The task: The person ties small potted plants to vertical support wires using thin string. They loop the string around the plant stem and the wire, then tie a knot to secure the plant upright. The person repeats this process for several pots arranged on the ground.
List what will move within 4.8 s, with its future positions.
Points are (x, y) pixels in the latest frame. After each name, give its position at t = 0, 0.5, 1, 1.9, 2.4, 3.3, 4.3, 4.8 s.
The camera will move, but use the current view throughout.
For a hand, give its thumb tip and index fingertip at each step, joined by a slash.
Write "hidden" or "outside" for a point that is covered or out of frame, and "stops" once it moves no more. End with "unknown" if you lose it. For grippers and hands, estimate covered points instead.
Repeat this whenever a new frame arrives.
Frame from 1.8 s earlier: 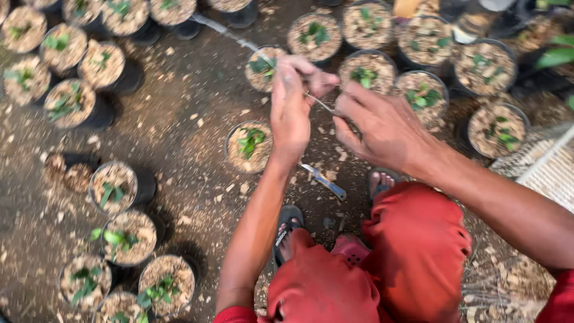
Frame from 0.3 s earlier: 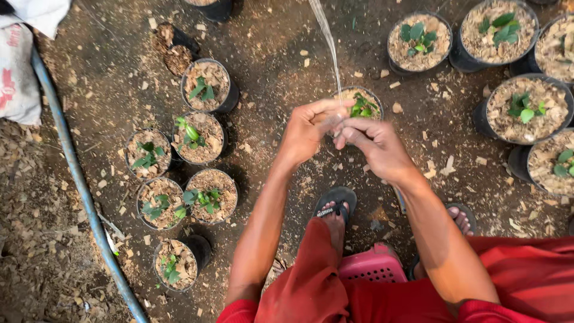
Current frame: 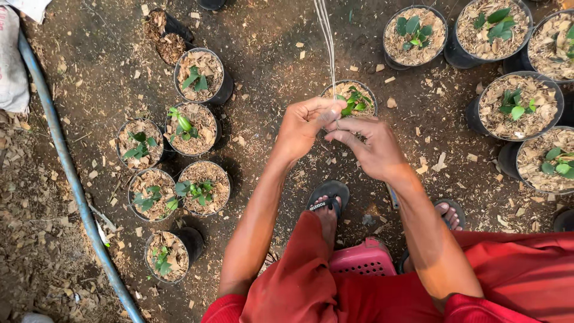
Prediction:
thin wire pot hanger: (331, 63) (314, 80) (347, 88) (350, 89) (359, 102) (309, 109) (387, 130) (361, 127)
left hand: (337, 109)/(343, 103) (327, 112)/(334, 100) (353, 132)/(359, 116) (351, 130)/(355, 127) (355, 143)/(354, 143) (341, 151)/(341, 144) (345, 132)/(343, 129) (332, 92)/(324, 94)
right hand: (336, 136)/(329, 134) (343, 145)/(329, 141) (373, 128)/(372, 119) (365, 143)/(363, 144) (364, 137)/(366, 127) (345, 158)/(346, 167) (364, 196)/(368, 194) (350, 169)/(347, 171)

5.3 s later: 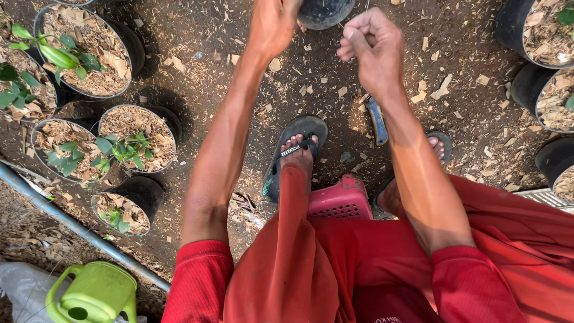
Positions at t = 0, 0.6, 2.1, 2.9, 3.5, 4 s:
black pot with green seedling: (325, 9) (331, 1) (339, 5) stops
thin wire pot hanger: (366, 7) outside outside outside outside outside
left hand: outside/(300, 7) (333, 5)/outside (342, 55)/(341, 49) (341, 44)/(338, 45) (341, 53)/(340, 44) (343, 56)/(340, 52)
right hand: (351, 28)/(346, 31) (349, 17)/(347, 19) (347, 59)/(351, 56) (350, 67)/(349, 62) (343, 61)/(353, 47) (345, 68)/(348, 59)

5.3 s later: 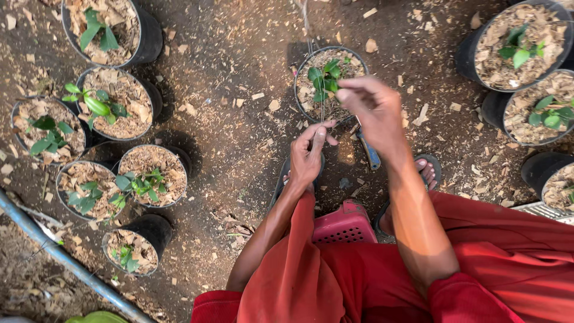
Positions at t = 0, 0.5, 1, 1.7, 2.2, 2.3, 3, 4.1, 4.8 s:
black pot with green seedling: (330, 83) (332, 82) (332, 85) (338, 50) (348, 57) (349, 55) (349, 57) (348, 75) (350, 82)
thin wire pot hanger: (318, 76) (314, 52) (308, 158) (369, 79) (400, 64) (401, 62) (399, 64) (400, 90) (354, 101)
left hand: (323, 129)/(333, 120) (316, 112)/(322, 106) (307, 117)/(308, 110) (334, 73)/(334, 69) (347, 83)/(347, 75) (347, 83)/(347, 75) (348, 88)/(348, 81) (353, 108)/(346, 108) (350, 111)/(346, 112)
right hand: (348, 94)/(346, 87) (342, 117)/(340, 118) (343, 142)/(349, 141) (357, 117)/(358, 112) (356, 94)/(356, 95) (354, 94)/(354, 95) (355, 95)/(354, 94) (353, 119)/(355, 116) (362, 130)/(361, 127)

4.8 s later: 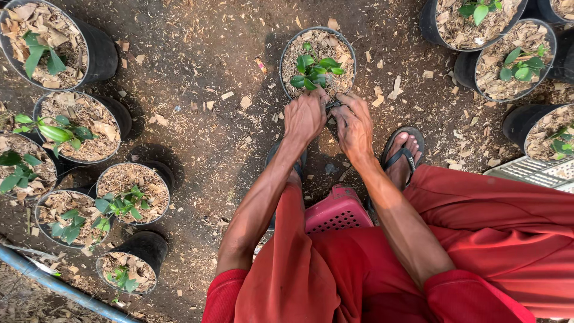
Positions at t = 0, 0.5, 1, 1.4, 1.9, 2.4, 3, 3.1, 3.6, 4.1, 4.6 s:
black pot with green seedling: (317, 66) (317, 64) (319, 67) (320, 71) (322, 65) (324, 70) (318, 55) (318, 55) (318, 55) (322, 50) (326, 57)
thin wire pot hanger: (323, 85) (316, 76) (293, 62) (313, 81) (303, 63) (337, 81) (353, 39) (353, 39) (331, 102) (341, 79) (357, 60)
left hand: (323, 96)/(320, 97) (324, 94)/(323, 95) (325, 101)/(318, 84) (328, 107)/(328, 107) (330, 98)/(330, 93) (334, 118)/(334, 105) (284, 98)/(297, 95) (290, 94)/(303, 91) (299, 99)/(306, 89) (312, 76)/(313, 69) (314, 60)/(313, 56)
right hand: (338, 113)/(335, 111) (336, 108)/(337, 106) (331, 107)/(330, 95) (332, 116)/(332, 112) (329, 112)/(334, 110) (345, 95)/(355, 89) (320, 133)/(317, 124) (303, 145)/(302, 136) (309, 136)/(310, 137) (324, 101)/(322, 101) (331, 75)/(331, 73)

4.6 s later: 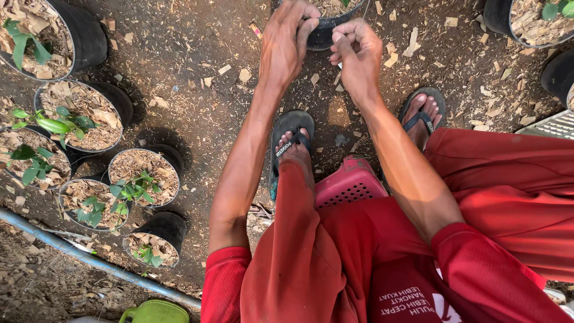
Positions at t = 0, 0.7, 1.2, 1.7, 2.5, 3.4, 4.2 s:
black pot with green seedling: (325, 14) (324, 19) (326, 16) (322, 23) (328, 24) stops
thin wire pot hanger: (363, 13) (356, 17) (362, 20) (353, 50) (369, 3) outside (390, 2)
left hand: (313, 19)/(311, 14) (312, 22)/(311, 16) (321, 41)/(319, 39) (327, 58)/(322, 60) (336, 63)/(327, 60) (338, 71)/(337, 65) (356, 87)/(354, 80)
right hand: (335, 34)/(334, 33) (335, 33)/(333, 34) (340, 42)/(340, 43) (333, 71)/(339, 68) (344, 79)/(343, 74) (340, 79)/(342, 76) (348, 60)/(353, 65)

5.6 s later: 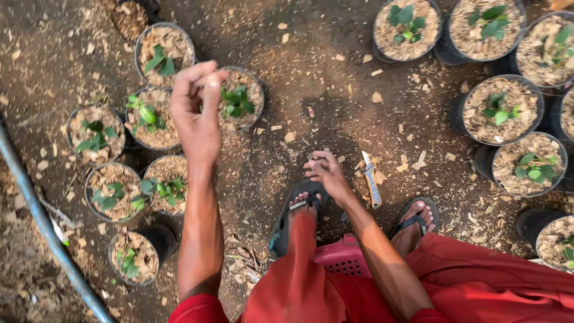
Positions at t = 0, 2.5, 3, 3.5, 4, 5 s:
black pot with green seedling: (236, 99) (204, 2) (204, 2) (204, 2) (204, 2) hidden
black pot with green seedling: hidden hidden (335, 19) (323, 94) (328, 106) (328, 106)
left hand: (213, 80)/(211, 66) (244, 59)/(241, 51) (233, 25)/(232, 6) (290, 116)/(286, 98) (335, 150)/(331, 144) (445, 204)/(450, 195)

